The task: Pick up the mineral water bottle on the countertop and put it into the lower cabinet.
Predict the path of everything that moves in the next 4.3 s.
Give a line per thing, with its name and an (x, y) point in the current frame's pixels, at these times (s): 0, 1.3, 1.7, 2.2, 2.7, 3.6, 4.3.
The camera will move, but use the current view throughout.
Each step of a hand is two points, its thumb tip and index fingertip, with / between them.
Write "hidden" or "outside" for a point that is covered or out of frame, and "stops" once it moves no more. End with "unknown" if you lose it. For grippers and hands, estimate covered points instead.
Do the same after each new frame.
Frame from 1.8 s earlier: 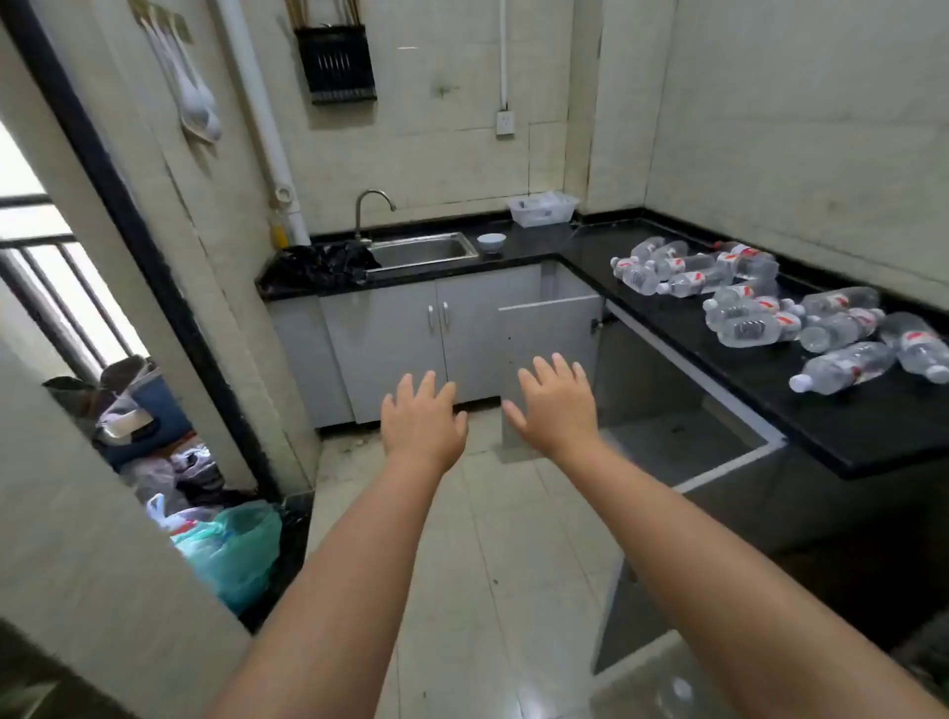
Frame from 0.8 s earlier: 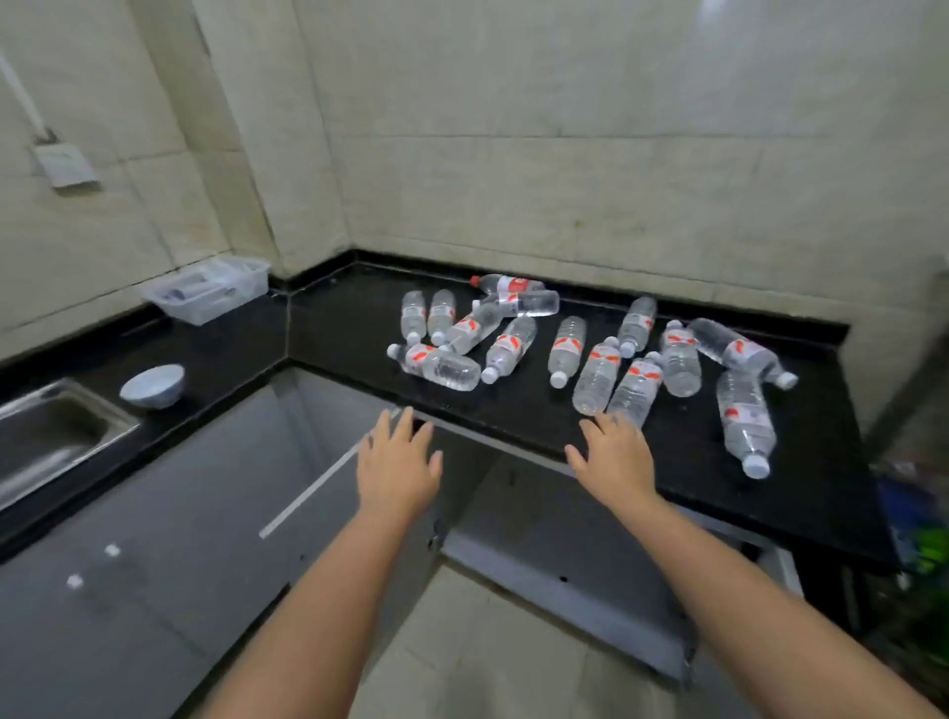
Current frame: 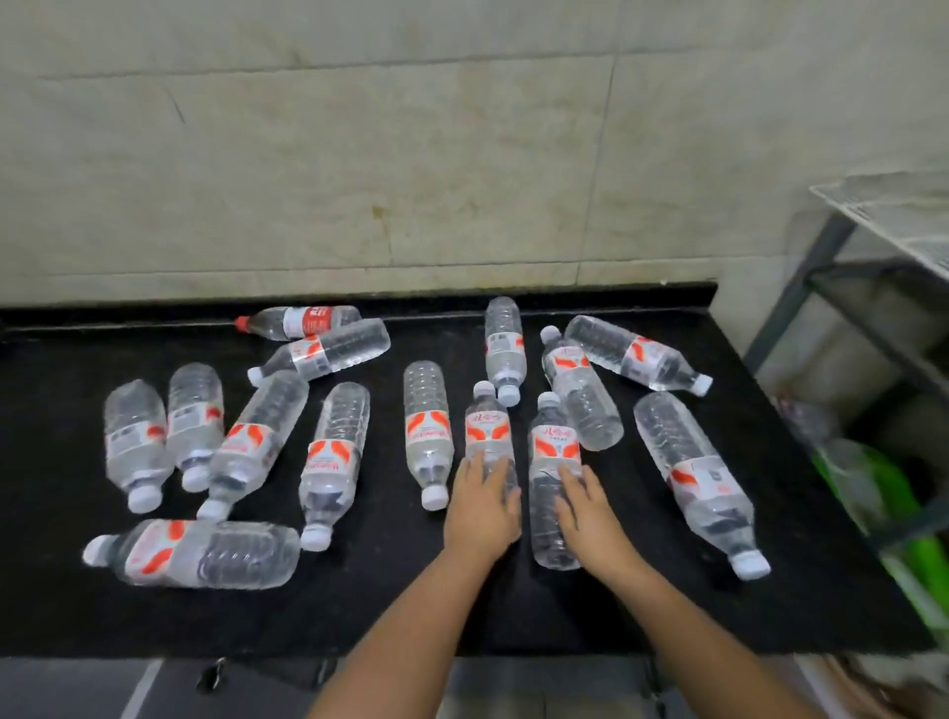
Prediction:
clear water bottle with white cap: (489, 440) (468, 532) (441, 627) outside outside (542, 684) (590, 625)
clear water bottle with white cap: (553, 477) (574, 536) (607, 679) outside outside (594, 700) (617, 630)
left hand: (522, 475)/(503, 452) (504, 443)/(489, 431) (470, 545)/(464, 505) outside outside (540, 659)/(546, 637) (602, 591)/(599, 576)
right hand: (556, 494)/(558, 459) (546, 442)/(557, 432) (576, 584)/(551, 568) outside outside (612, 676)/(608, 666) (624, 595)/(626, 580)

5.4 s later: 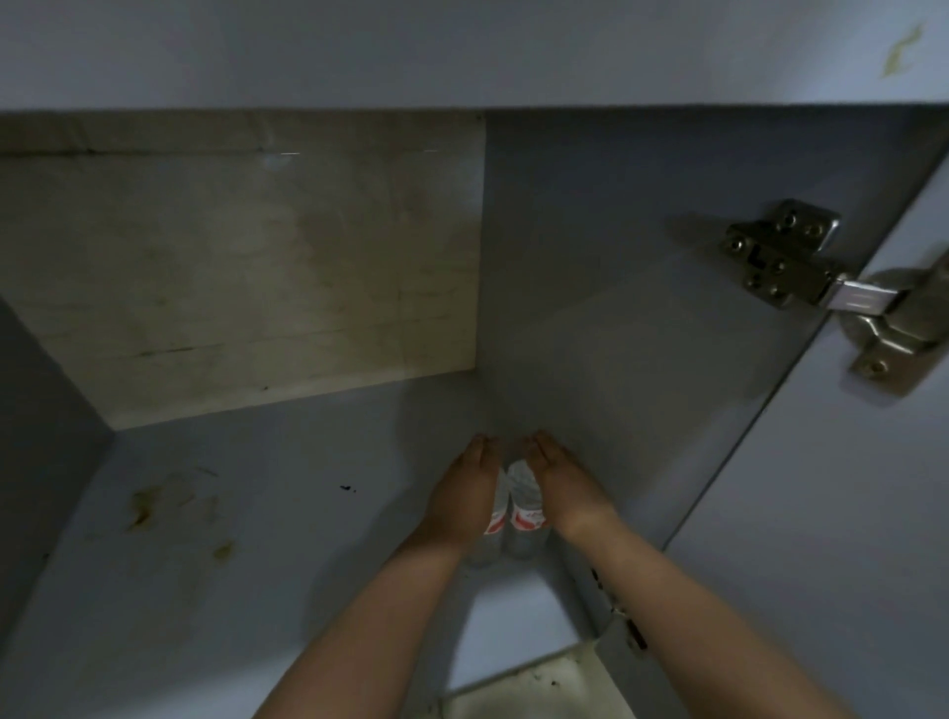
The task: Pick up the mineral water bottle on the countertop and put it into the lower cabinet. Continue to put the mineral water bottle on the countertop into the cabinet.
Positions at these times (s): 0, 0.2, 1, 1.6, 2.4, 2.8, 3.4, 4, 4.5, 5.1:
clear water bottle with white cap: (494, 519) (496, 522) (483, 500) stops
clear water bottle with white cap: (525, 511) (527, 509) (534, 485) stops
left hand: (489, 467)/(490, 425) (498, 475)/(504, 433) (412, 552)/(425, 539) unknown
right hand: (539, 466)/(522, 422) (539, 463)/(523, 418) (508, 604)/(515, 538) unknown

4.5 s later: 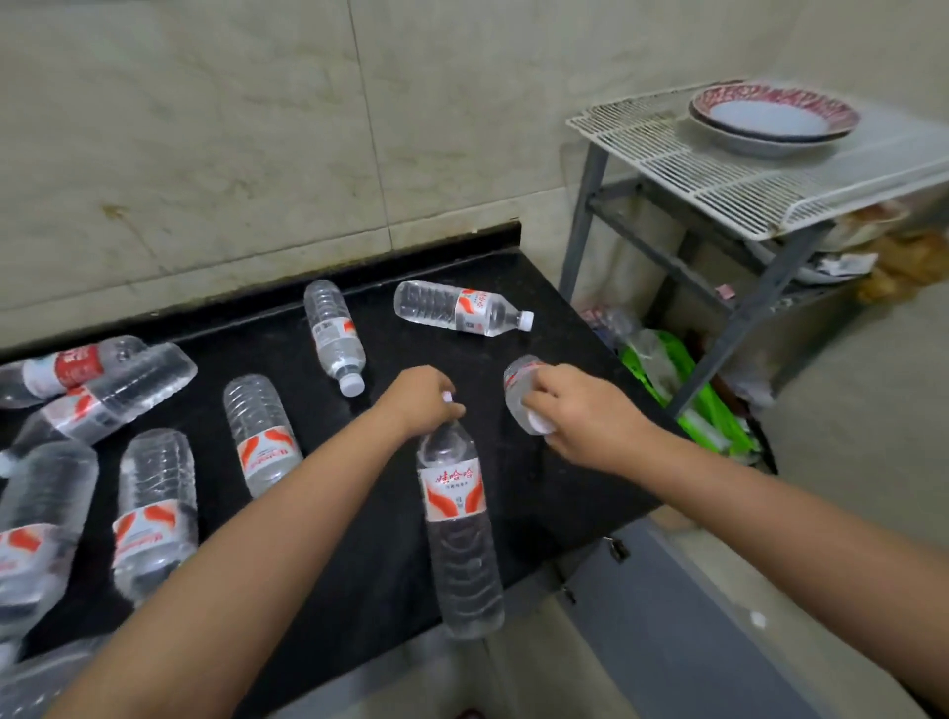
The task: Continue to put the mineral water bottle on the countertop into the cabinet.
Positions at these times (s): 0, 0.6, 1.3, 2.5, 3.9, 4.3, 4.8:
clear water bottle with white cap: (458, 522) outside (451, 679) (436, 627) (436, 571) stops
clear water bottle with white cap: (526, 393) outside (491, 635) (467, 568) (464, 555) stops
left hand: (459, 404)/(446, 403) outside (440, 681)/(438, 664) (431, 609)/(424, 590) (403, 653)/(391, 630) outside outside
right hand: (559, 453)/(537, 421) outside/(641, 718) (497, 637)/(490, 619) (463, 552)/(460, 543) (438, 640)/(446, 630) outside outside/(206, 705)

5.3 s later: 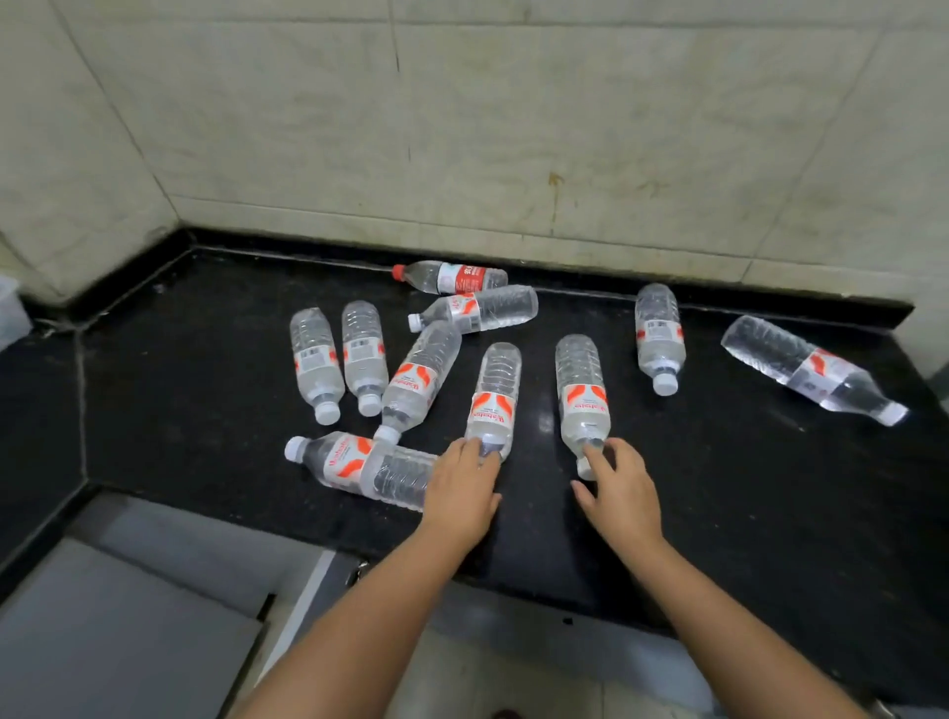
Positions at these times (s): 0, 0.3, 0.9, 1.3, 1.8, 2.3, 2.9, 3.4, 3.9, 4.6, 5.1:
clear water bottle with white cap: (494, 400) (493, 401) (521, 473) (462, 702) outside (506, 667) (520, 633) (522, 630) (545, 605) (552, 608) (551, 593)
clear water bottle with white cap: (583, 400) (579, 398) (580, 473) outside outside (553, 664) (562, 634) (574, 605) (574, 604) (571, 607) (578, 598)
left hand: (499, 488)/(496, 443) (463, 542)/(481, 496) (499, 493)/(519, 463) (488, 658)/(499, 596) outside/(494, 717) (507, 655)/(504, 643) (528, 609)/(526, 590) (522, 606)/(528, 581) (544, 582)/(546, 564) (561, 586)/(569, 553) (510, 661)/(512, 634)
right hand: (582, 527)/(589, 481) (574, 520)/(573, 483) (600, 571)/(600, 544) outside/(596, 672) outside (564, 667)/(564, 648) (570, 613)/(569, 600) (582, 587)/(578, 572) (582, 584)/(581, 560) (578, 590)/(591, 560) (528, 687)/(542, 659)

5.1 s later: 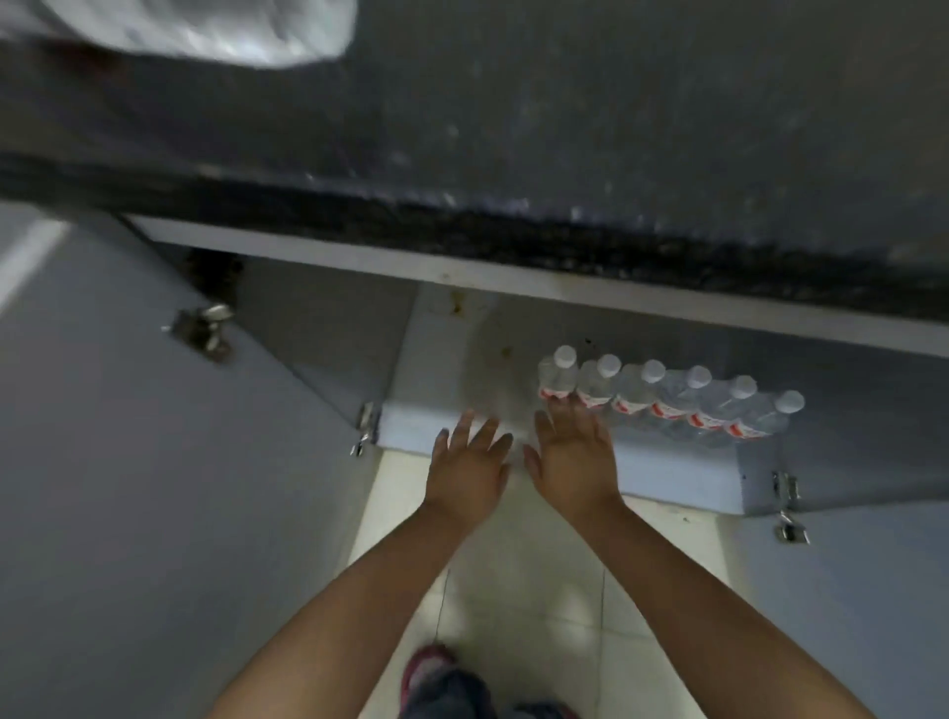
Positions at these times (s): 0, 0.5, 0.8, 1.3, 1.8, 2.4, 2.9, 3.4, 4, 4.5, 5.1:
clear water bottle with white cap: (208, 27) (208, 27) (208, 27) (208, 27) (230, 70) outside outside hidden outside (402, 485) (446, 436)
clear water bottle with white cap: outside outside outside outside outside outside outside hidden outside (485, 498) (507, 450)
left hand: (504, 461)/(506, 429) (83, 391)/(145, 277) unknown
right hand: (530, 492)/(550, 458) (388, 510)/(441, 406) (309, 68)/outside outside outside outside unknown

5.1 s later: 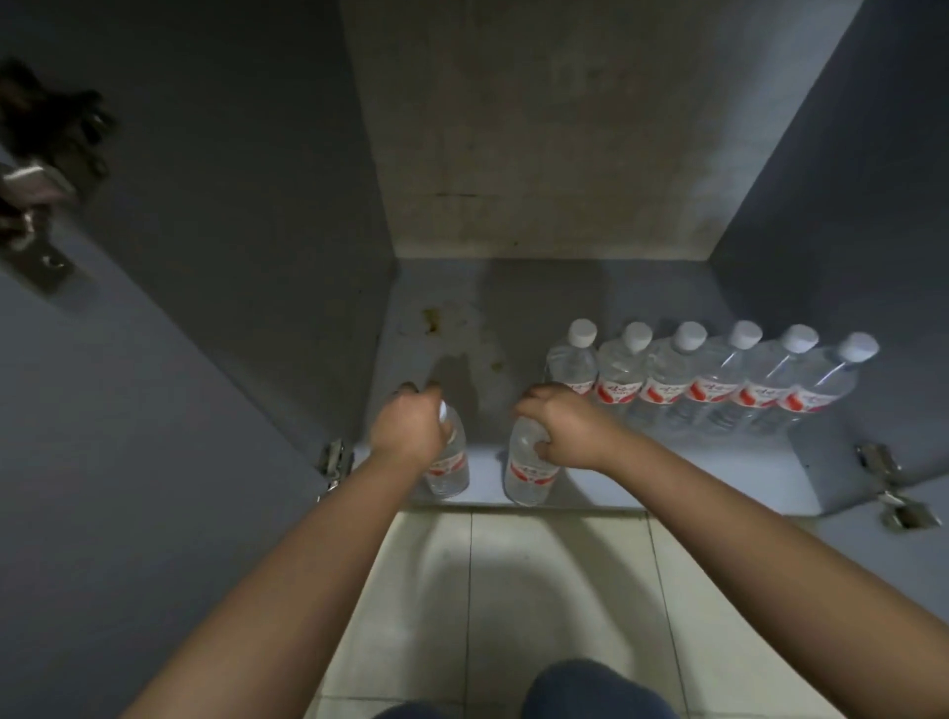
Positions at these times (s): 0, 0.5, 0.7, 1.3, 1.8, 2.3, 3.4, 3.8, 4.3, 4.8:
clear water bottle with white cap: (446, 457) (443, 455) (445, 456) (474, 399) (483, 392) (481, 390) outside hidden hidden hidden
clear water bottle with white cap: (531, 460) (517, 412) (523, 390) (522, 387) (525, 388) (520, 388) hidden hidden hidden hidden
left hand: (448, 421)/(431, 399) (439, 420)/(421, 401) (444, 421)/(427, 398) (474, 361)/(470, 329) (486, 359)/(481, 312) (483, 360)/(481, 312) unknown
right hand: (539, 438)/(514, 408) (518, 382)/(508, 369) (524, 356)/(514, 346) (524, 358)/(511, 325) (525, 352)/(511, 316) (523, 350)/(522, 311) unknown

